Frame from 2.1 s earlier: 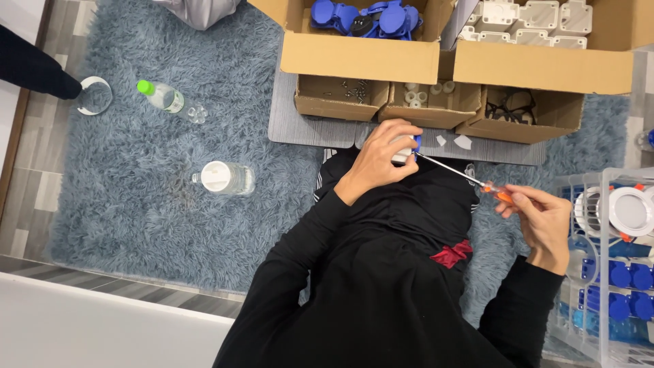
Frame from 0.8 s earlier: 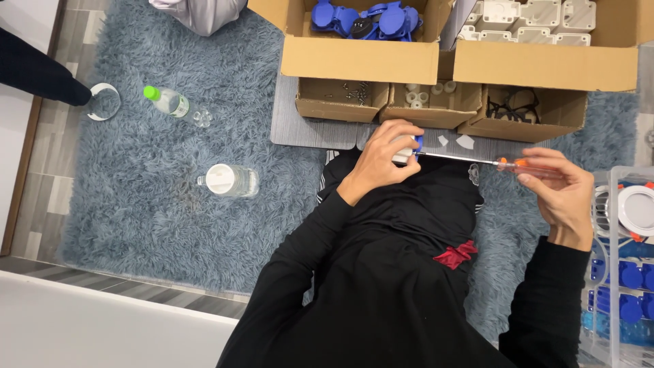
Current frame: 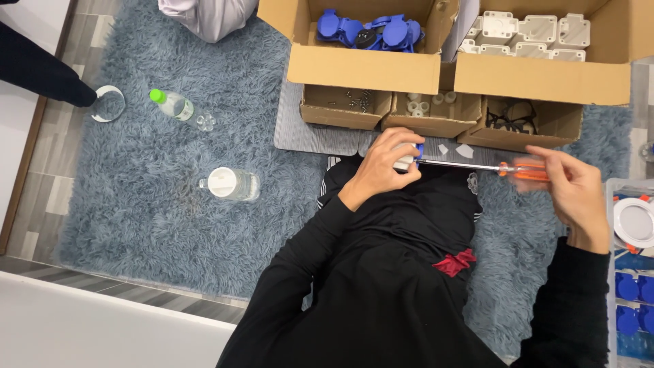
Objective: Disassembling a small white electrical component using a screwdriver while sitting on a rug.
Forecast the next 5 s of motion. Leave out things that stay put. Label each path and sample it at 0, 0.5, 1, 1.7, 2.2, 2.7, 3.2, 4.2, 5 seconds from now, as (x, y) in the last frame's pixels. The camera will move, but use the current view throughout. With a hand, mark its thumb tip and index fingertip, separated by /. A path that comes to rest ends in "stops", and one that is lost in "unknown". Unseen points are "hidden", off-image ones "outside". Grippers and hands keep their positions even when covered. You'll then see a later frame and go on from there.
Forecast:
orange-handled screwdriver: (495, 169) (495, 170) (490, 180) (479, 187) (483, 189) (493, 194) (495, 192) (500, 187) (495, 185)
left hand: (412, 164)/(414, 156) (412, 164)/(413, 158) (413, 165)/(412, 161) (414, 165)/(415, 163) (417, 166)/(419, 160) (395, 140)/(400, 137) (379, 135)/(373, 134) (421, 166)/(423, 154) (423, 166)/(428, 156)
right hand: (540, 163)/(529, 154) (529, 185)/(533, 173) (519, 190)/(519, 177) (513, 192)/(505, 192) (515, 206)/(517, 196) (528, 211)/(528, 200) (521, 219)/(529, 204) (553, 202)/(558, 198) (542, 192)/(545, 187)

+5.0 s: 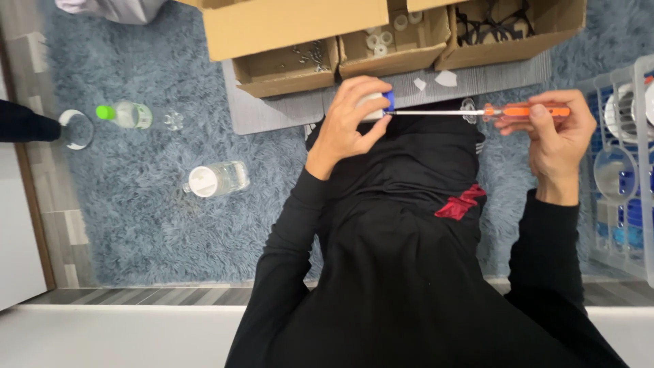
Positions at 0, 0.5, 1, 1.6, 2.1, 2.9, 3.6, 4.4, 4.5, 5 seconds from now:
orange-handled screwdriver: (479, 112) (462, 114) (462, 119) (464, 119) (465, 120) (467, 113) (470, 113) (469, 114) (469, 115) (480, 111)
left hand: (387, 117)/(388, 104) (377, 122)/(383, 107) (376, 121)/(381, 111) (376, 120)/(379, 111) (377, 122)/(380, 111) (377, 121)/(378, 113) (383, 119)/(377, 114) (373, 120)/(375, 111) (373, 119)/(374, 110) (380, 114)/(385, 103)
right hand: (533, 107)/(537, 101) (499, 129)/(509, 108) (497, 122)/(503, 109) (500, 113)/(504, 108) (502, 114)/(497, 113) (501, 118)/(507, 103) (498, 126)/(504, 110) (500, 124)/(507, 108) (501, 125)/(508, 110) (517, 116)/(527, 107)

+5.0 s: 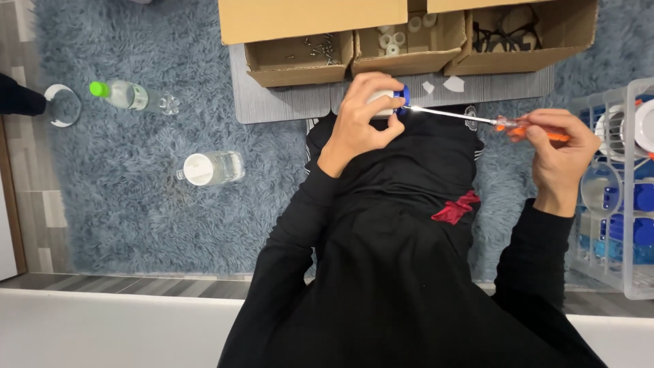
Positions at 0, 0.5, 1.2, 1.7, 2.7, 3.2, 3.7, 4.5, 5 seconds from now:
orange-handled screwdriver: (489, 122) (484, 121) (485, 122) (480, 118) (484, 121) (490, 124) (473, 143) (390, 178) (387, 178)
left hand: (395, 115)/(401, 104) (392, 116)/(400, 105) (392, 117)/(398, 107) (391, 118)/(399, 108) (393, 116)/(397, 110) (395, 114)/(395, 111) (335, 80)/(330, 80) (221, 186)/(197, 192) (236, 164)/(195, 177)
right hand: (525, 129)/(536, 121) (520, 124)/(530, 116) (528, 119)/(533, 117) (513, 124)/(517, 113) (512, 140)/(523, 126) (517, 144)/(532, 132) (505, 155)/(513, 142) (416, 177)/(411, 159) (415, 178)/(409, 160)

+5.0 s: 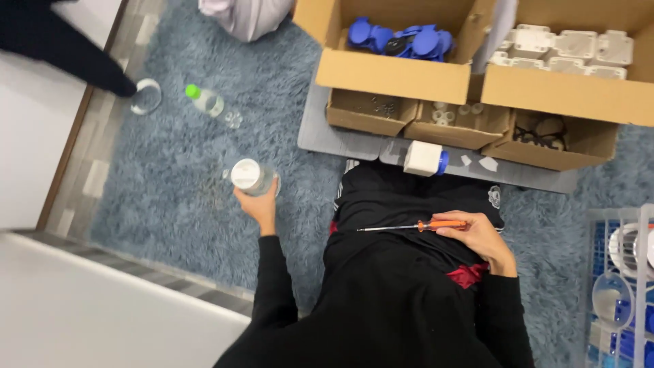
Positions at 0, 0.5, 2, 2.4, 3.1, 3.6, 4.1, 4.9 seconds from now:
clear jug with white lid: (253, 179) (248, 163) (464, 266) (468, 270) (448, 281) (250, 143) (244, 167) (259, 173)
left hand: (277, 178)/(237, 179) (290, 176)/(223, 151) (444, 245)/(436, 210) (453, 249)/(447, 218) (415, 328)/(409, 198) (302, 176)/(233, 121) (266, 167)/(222, 166) (273, 182)/(221, 178)
right hand: (440, 234)/(437, 216) (448, 235)/(446, 217) (468, 197)/(495, 183) (469, 188)/(506, 183) (438, 207)/(481, 259) (452, 234)/(448, 219) (450, 230)/(445, 216) (452, 226)/(446, 214)

